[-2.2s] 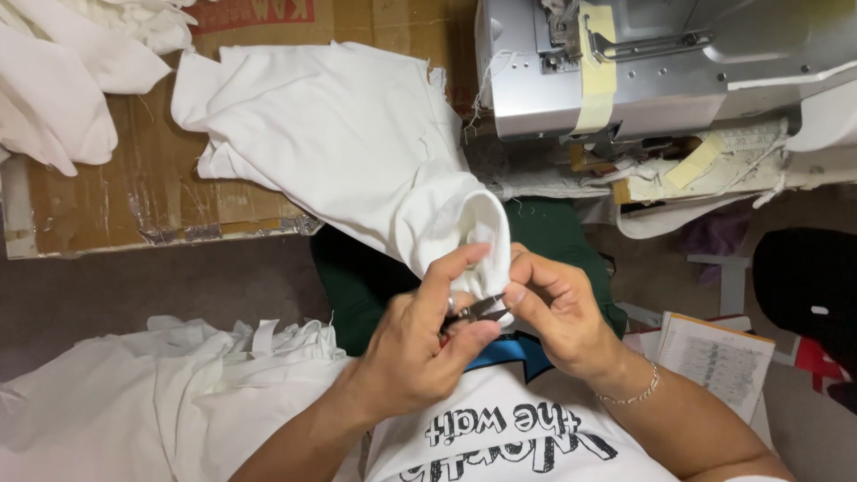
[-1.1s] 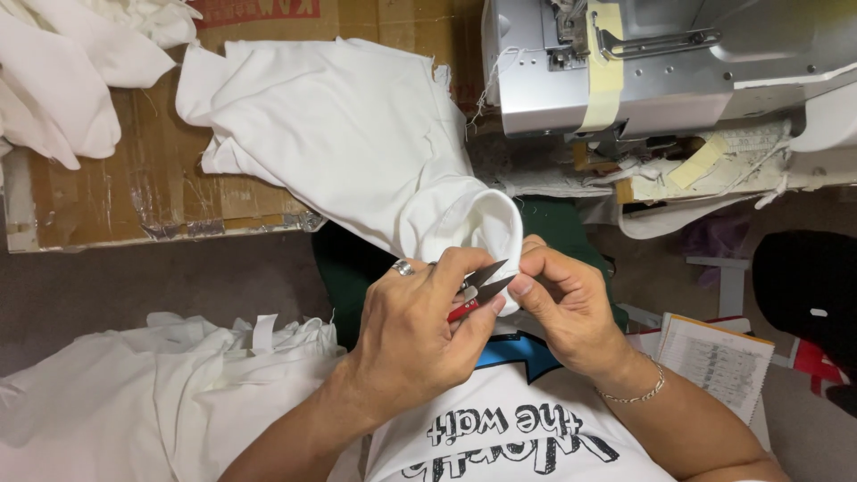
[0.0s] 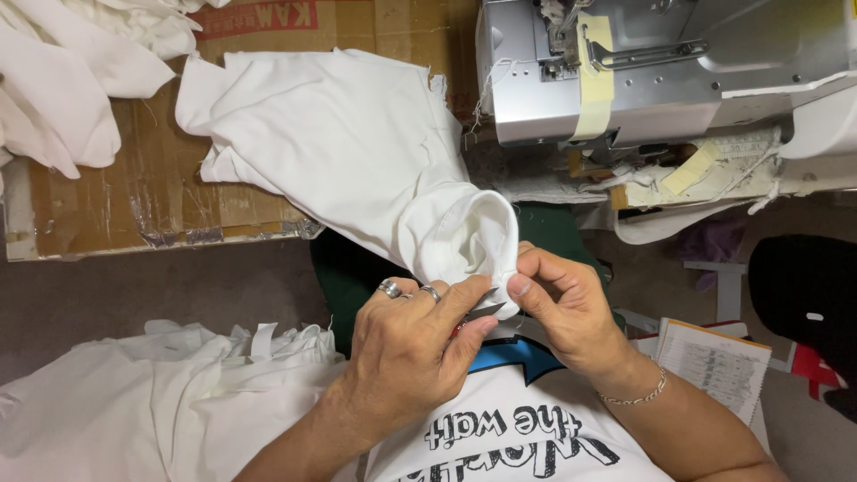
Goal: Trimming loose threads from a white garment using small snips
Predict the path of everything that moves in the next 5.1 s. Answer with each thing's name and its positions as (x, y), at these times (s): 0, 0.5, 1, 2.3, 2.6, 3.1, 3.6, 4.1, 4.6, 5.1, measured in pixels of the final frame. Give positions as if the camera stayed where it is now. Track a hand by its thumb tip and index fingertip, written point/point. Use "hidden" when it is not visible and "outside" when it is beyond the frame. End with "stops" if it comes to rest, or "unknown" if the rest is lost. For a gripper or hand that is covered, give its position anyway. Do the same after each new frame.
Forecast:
small red-handled thread snips: (475, 307) (473, 309) (475, 313) (469, 314) (470, 314) (423, 293) (463, 311) (470, 304) (432, 261) (442, 262)
left hand: (493, 315)/(486, 279) (487, 318)/(484, 281) (486, 329)/(487, 289) (483, 331)/(483, 286) (476, 327)/(481, 291) (428, 311)/(436, 266) (481, 318)/(479, 280) (463, 290)/(490, 280) (468, 262)/(469, 279) (471, 257)/(477, 266)
right hand: (512, 279)/(513, 302) (510, 279)/(511, 302) (509, 284)/(512, 307) (510, 288)/(513, 308) (509, 291)/(496, 302) (507, 283)/(512, 302) (512, 285)/(512, 302) (522, 270)/(511, 268) (498, 271)/(497, 271) (483, 267)/(492, 268)

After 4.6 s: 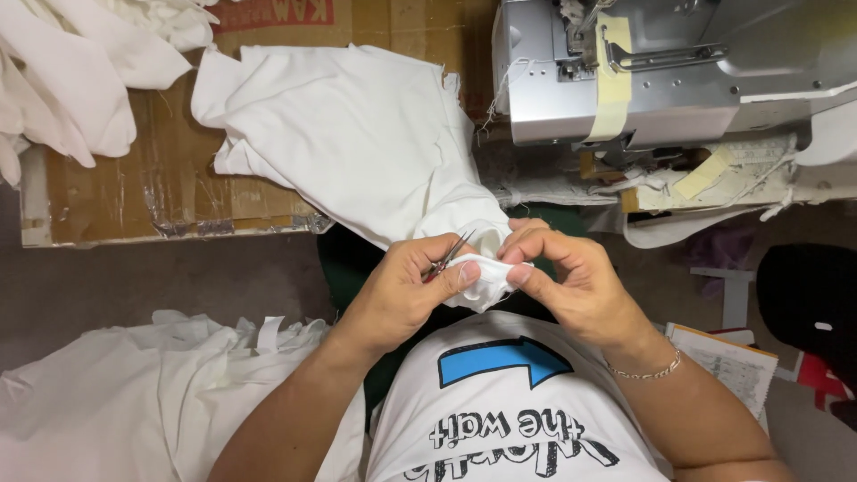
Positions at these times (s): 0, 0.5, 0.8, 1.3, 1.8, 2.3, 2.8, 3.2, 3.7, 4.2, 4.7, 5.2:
small red-handled thread snips: (443, 260) (452, 261) (441, 250) (397, 237) (441, 255) (443, 254) (478, 350) (471, 357) (482, 332) (441, 284) (483, 332) (499, 336)
left hand: (479, 262)/(479, 279) (482, 257)/(487, 267) (470, 250)/(477, 263) (425, 244)/(423, 260) (472, 254)/(476, 277) (471, 253)/(475, 267) (507, 328)/(511, 325) (497, 331)/(493, 315) (468, 309)/(496, 306) (469, 272)/(470, 281) (487, 292)/(506, 286) (500, 323)/(515, 324)
right hand: (508, 272)/(507, 272) (495, 267)/(503, 269) (558, 244)/(545, 257) (770, 240)/(766, 250) (483, 306)/(478, 280) (614, 291)/(608, 319) (521, 274)/(513, 292) (523, 284)/(504, 278) (509, 308)/(500, 293) (510, 309)/(503, 294) (510, 309)/(504, 301) (511, 307)/(509, 307)

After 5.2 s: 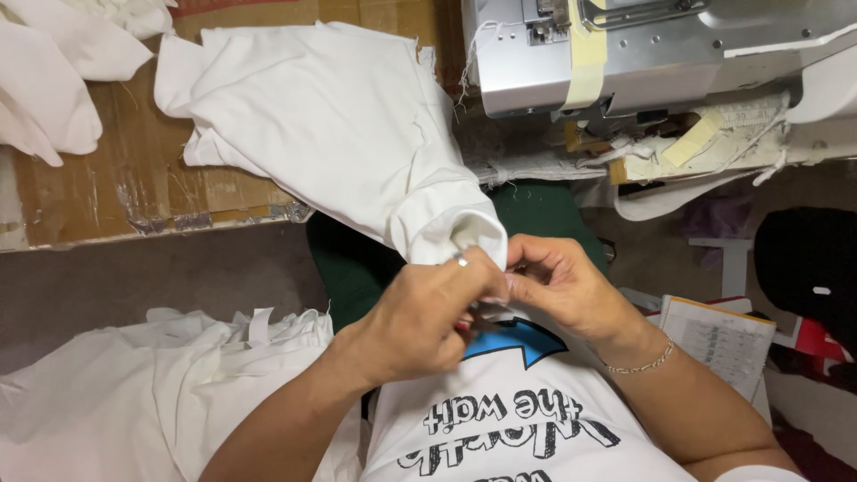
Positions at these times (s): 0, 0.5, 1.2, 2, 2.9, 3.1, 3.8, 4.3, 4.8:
small red-handled thread snips: (479, 315) (421, 265) (432, 266) (407, 247) (462, 300) (472, 300) (477, 332) (451, 291) (474, 297)
left hand: (480, 301)/(495, 302) (436, 256)/(437, 251) (458, 261)/(470, 248) (444, 243)/(423, 267) (483, 282)/(475, 258) (473, 275)/(482, 268) (497, 392)/(491, 279) (479, 309)/(469, 261) (487, 305)/(482, 273)
right hand: (494, 285)/(493, 285) (499, 262)/(496, 263) (519, 230)/(509, 243) (594, 259)/(583, 278) (500, 261)/(494, 267) (497, 266)/(492, 270) (492, 289)/(504, 303) (507, 268)/(512, 283) (509, 274)/(517, 292)

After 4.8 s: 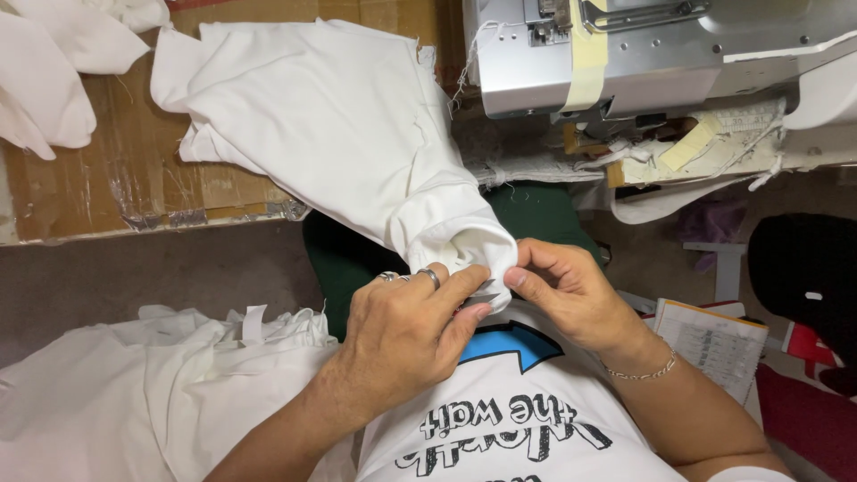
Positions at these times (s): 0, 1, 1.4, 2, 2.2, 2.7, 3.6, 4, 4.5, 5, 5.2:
small red-handled thread snips: (471, 296) (467, 295) (467, 295) (468, 295) (464, 293) (460, 292) (407, 253) (417, 252) (452, 289) (465, 309) (466, 310)
left hand: (485, 304)/(480, 272) (478, 303)/(475, 274) (478, 305)/(477, 278) (479, 303)/(477, 273) (471, 304)/(477, 297) (488, 292)/(471, 271) (441, 246)/(437, 264) (447, 248)/(415, 274) (446, 277)/(476, 259) (486, 302)/(500, 288) (483, 291)/(502, 283)
right hand: (507, 273)/(514, 292) (504, 272)/(508, 289) (503, 275)/(508, 293) (502, 275)/(508, 292) (501, 279)/(503, 296) (496, 275)/(501, 290) (546, 268)/(522, 275) (769, 326)/(766, 333) (530, 271)/(499, 296) (517, 258)/(499, 266) (497, 274)/(490, 264)

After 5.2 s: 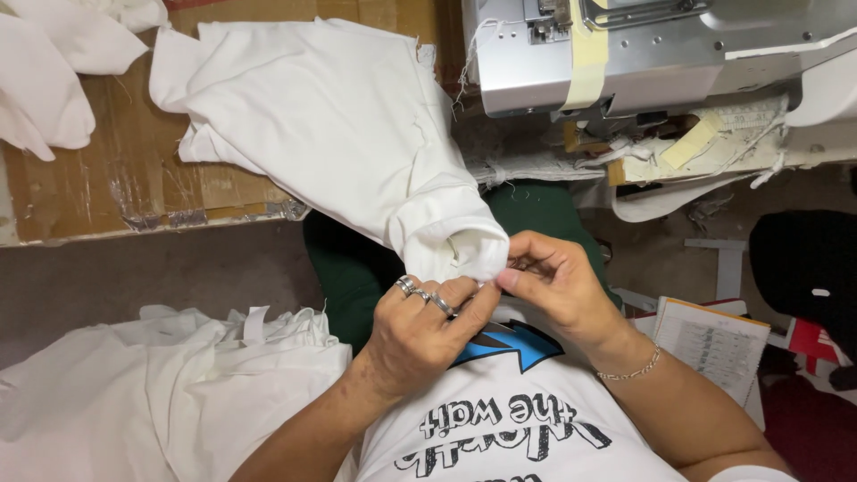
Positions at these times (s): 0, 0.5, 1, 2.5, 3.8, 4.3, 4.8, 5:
small red-handled thread snips: (463, 310) (466, 311) (443, 275) (439, 274) (431, 222) (413, 244) (429, 238) (441, 236)
left hand: (481, 291)/(500, 283) (488, 277)/(489, 270) (445, 265)/(451, 264) (478, 286)/(474, 248) (472, 250)/(466, 181) (449, 247)/(457, 245) (459, 234)/(472, 234) (465, 230)/(477, 222)
right hand: (495, 274)/(488, 264) (488, 284)/(484, 260) (497, 281)/(500, 227) (506, 274)/(494, 215) (509, 265)/(492, 201) (575, 309)/(619, 311) (511, 268)/(565, 266) (468, 277)/(517, 250)

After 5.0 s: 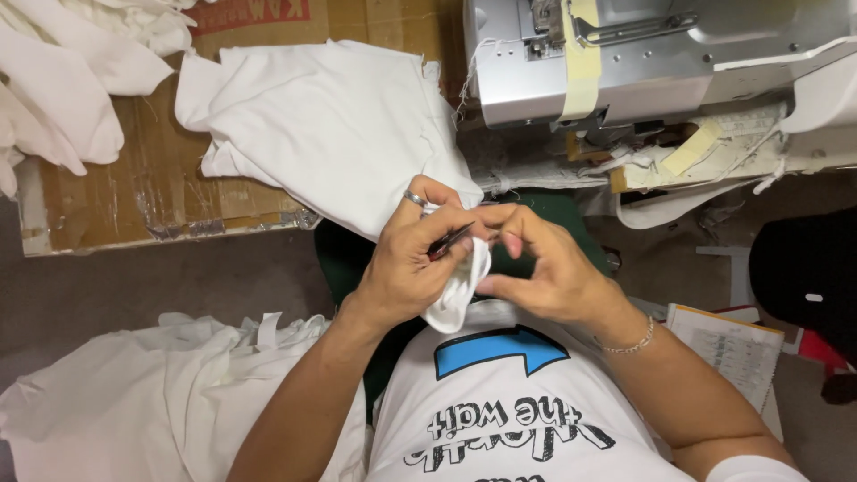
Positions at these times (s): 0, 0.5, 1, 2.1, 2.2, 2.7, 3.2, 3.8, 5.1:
small red-handled thread snips: (449, 242) (405, 270) (417, 271) (409, 238) (409, 236) hidden hidden (455, 312) (451, 223)
left hand: (472, 237)/(483, 228) (444, 267)/(443, 262) (453, 280)/(458, 283) (444, 257)/(446, 246) (431, 239)/(427, 237) (466, 277)/(498, 262) (496, 311)/(515, 297) (483, 301)/(482, 285) (477, 225)/(477, 246)
right hand: (474, 282)/(522, 255) (482, 245)/(527, 248) (484, 278)/(523, 262) (584, 291)/(644, 273) (626, 256)/(691, 251) (551, 250)/(514, 271) (528, 255)/(522, 258) (507, 280)/(517, 244) (511, 266)/(497, 244)

